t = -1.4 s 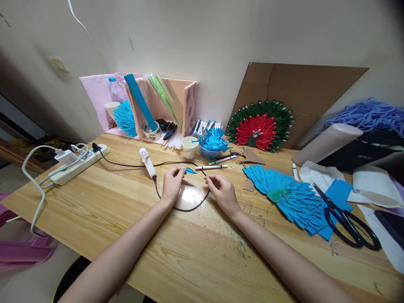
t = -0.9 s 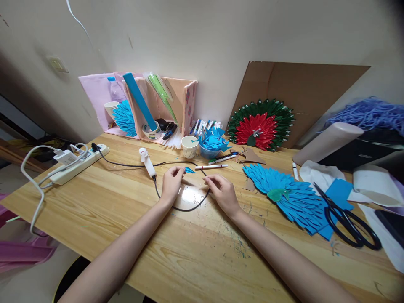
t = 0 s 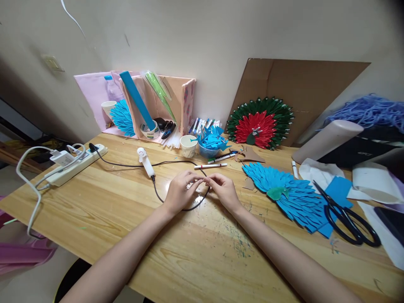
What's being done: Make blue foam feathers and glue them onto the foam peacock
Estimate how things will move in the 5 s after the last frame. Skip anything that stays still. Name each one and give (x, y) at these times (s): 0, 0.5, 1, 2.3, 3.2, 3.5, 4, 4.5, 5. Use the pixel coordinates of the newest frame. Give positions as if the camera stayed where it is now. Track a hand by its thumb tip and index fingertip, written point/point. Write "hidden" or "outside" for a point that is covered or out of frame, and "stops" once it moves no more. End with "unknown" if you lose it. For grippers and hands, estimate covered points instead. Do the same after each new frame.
left hand: (202, 181)/(206, 180) (202, 182)/(205, 183) (203, 186)/(204, 188) (203, 181)/(204, 183) (197, 177)/(199, 177) (197, 177)/(197, 177) (194, 177)/(194, 178) (196, 176)/(196, 177) (184, 174)/(183, 175)
right hand: (206, 179)/(204, 182) (205, 180)/(204, 183) (204, 184)/(205, 186) (207, 181)/(208, 185) (214, 173)/(201, 175) (209, 178)/(198, 173) (206, 185)/(194, 176) (214, 177)/(198, 173) (208, 178)/(201, 177)

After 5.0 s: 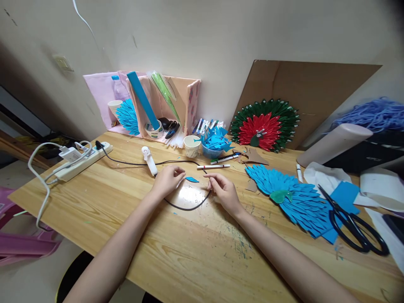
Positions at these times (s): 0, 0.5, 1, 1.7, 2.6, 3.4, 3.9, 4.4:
small blue foam feather: (192, 179) (194, 180) (171, 183) (115, 169) (122, 173) stops
white hot glue gun: (149, 160) (149, 160) (149, 160) (153, 162) (153, 172) stops
left hand: (187, 174)/(186, 174) (189, 179)/(188, 180) (169, 183)/(169, 178) (124, 171)/(126, 170) (130, 173)/(132, 173) stops
right hand: (211, 178)/(204, 176) (211, 179)/(204, 178) (207, 179)/(202, 177) (148, 170)/(151, 178) (153, 180)/(157, 189) stops

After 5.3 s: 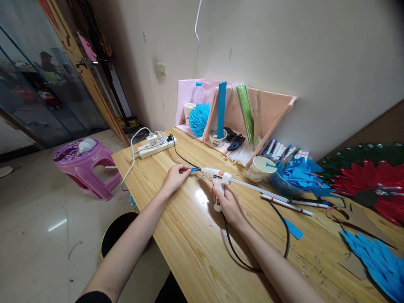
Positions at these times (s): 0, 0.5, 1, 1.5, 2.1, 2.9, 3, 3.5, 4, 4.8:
small blue foam feather: (194, 170) (195, 169) (194, 169) (194, 169) (194, 169) (187, 180) (199, 190) outside outside hidden
white hot glue gun: (217, 179) (217, 179) (217, 180) (217, 180) (219, 178) (201, 160) (204, 163) stops
blue foam peacock: (378, 263) (378, 263) (378, 263) (378, 263) (378, 263) (378, 263) (378, 263) (378, 263) (378, 263) outside
left hand: (192, 170)/(193, 170) (191, 170)/(192, 170) (191, 169)/(192, 169) (192, 170)/(192, 170) (192, 170)/(192, 169) (186, 184)/(183, 181) (198, 195)/(193, 189) outside unknown
right hand: (214, 187)/(212, 194) (214, 187)/(213, 195) (214, 187)/(213, 195) (215, 187)/(212, 192) (216, 185)/(213, 191) (198, 169)/(202, 167) (205, 179)/(211, 170) outside unknown

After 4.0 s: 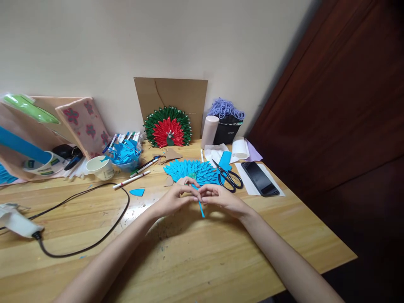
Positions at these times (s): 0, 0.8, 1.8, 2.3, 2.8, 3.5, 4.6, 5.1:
small blue foam feather: (201, 206) hidden (185, 174) (168, 176) (166, 178) (165, 179) (165, 183) (163, 185)
blue foam peacock: (192, 173) (193, 177) (160, 216) (151, 214) stops
left hand: (199, 199)/(202, 202) (173, 169)/(172, 172) (143, 196)/(149, 196) (135, 196)/(142, 194) (137, 197)/(141, 199) (139, 197)/(142, 199) stops
right hand: (202, 200)/(197, 196) (218, 175)/(218, 171) (191, 171)/(191, 166) (172, 172)/(173, 169) (170, 173)/(172, 171) (168, 177)/(170, 174) (165, 181)/(168, 178) (164, 184)/(167, 180)

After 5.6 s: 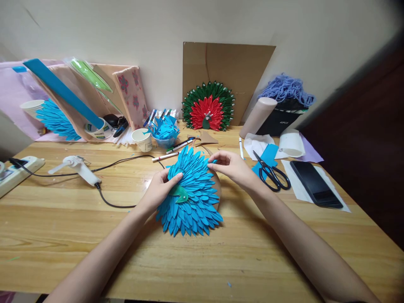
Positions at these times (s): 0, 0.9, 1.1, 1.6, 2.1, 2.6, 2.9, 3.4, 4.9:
blue foam peacock: (189, 194) (189, 196) (189, 196) (190, 197) (191, 196) (191, 196) (190, 194) (179, 168) (194, 177)
left hand: (184, 175)/(184, 176) (183, 174)/(184, 177) (183, 174)/(185, 176) (184, 175)/(185, 176) (184, 175)/(186, 176) (183, 175)/(185, 177) (177, 172)/(178, 175) (162, 164)/(163, 161) (170, 166)/(170, 166)
right hand: (208, 166)/(209, 163) (207, 167)/(211, 162) (206, 165)/(210, 161) (206, 166)/(209, 162) (204, 168)/(207, 163) (205, 166)/(206, 161) (218, 150)/(218, 151) (215, 154)/(209, 163) (212, 158)/(212, 154)

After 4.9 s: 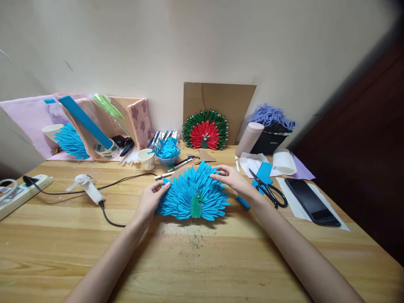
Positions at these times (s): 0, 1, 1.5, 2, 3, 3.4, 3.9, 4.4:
blue foam peacock: (194, 194) (181, 172) (192, 184) (206, 211) stops
left hand: (173, 184)/(173, 184) (159, 175)/(158, 176) (168, 182)/(169, 182) (194, 179)/(195, 170) (207, 174)/(213, 171) (206, 174)/(208, 178) (198, 168)/(199, 169) (197, 174)/(200, 174)
right hand: (211, 176)/(211, 172) (261, 147)/(263, 149) (243, 152)/(242, 152) (215, 169)/(205, 170) (210, 173)/(202, 177) (207, 173)/(207, 179) (210, 171)/(205, 173) (207, 176)/(200, 172)

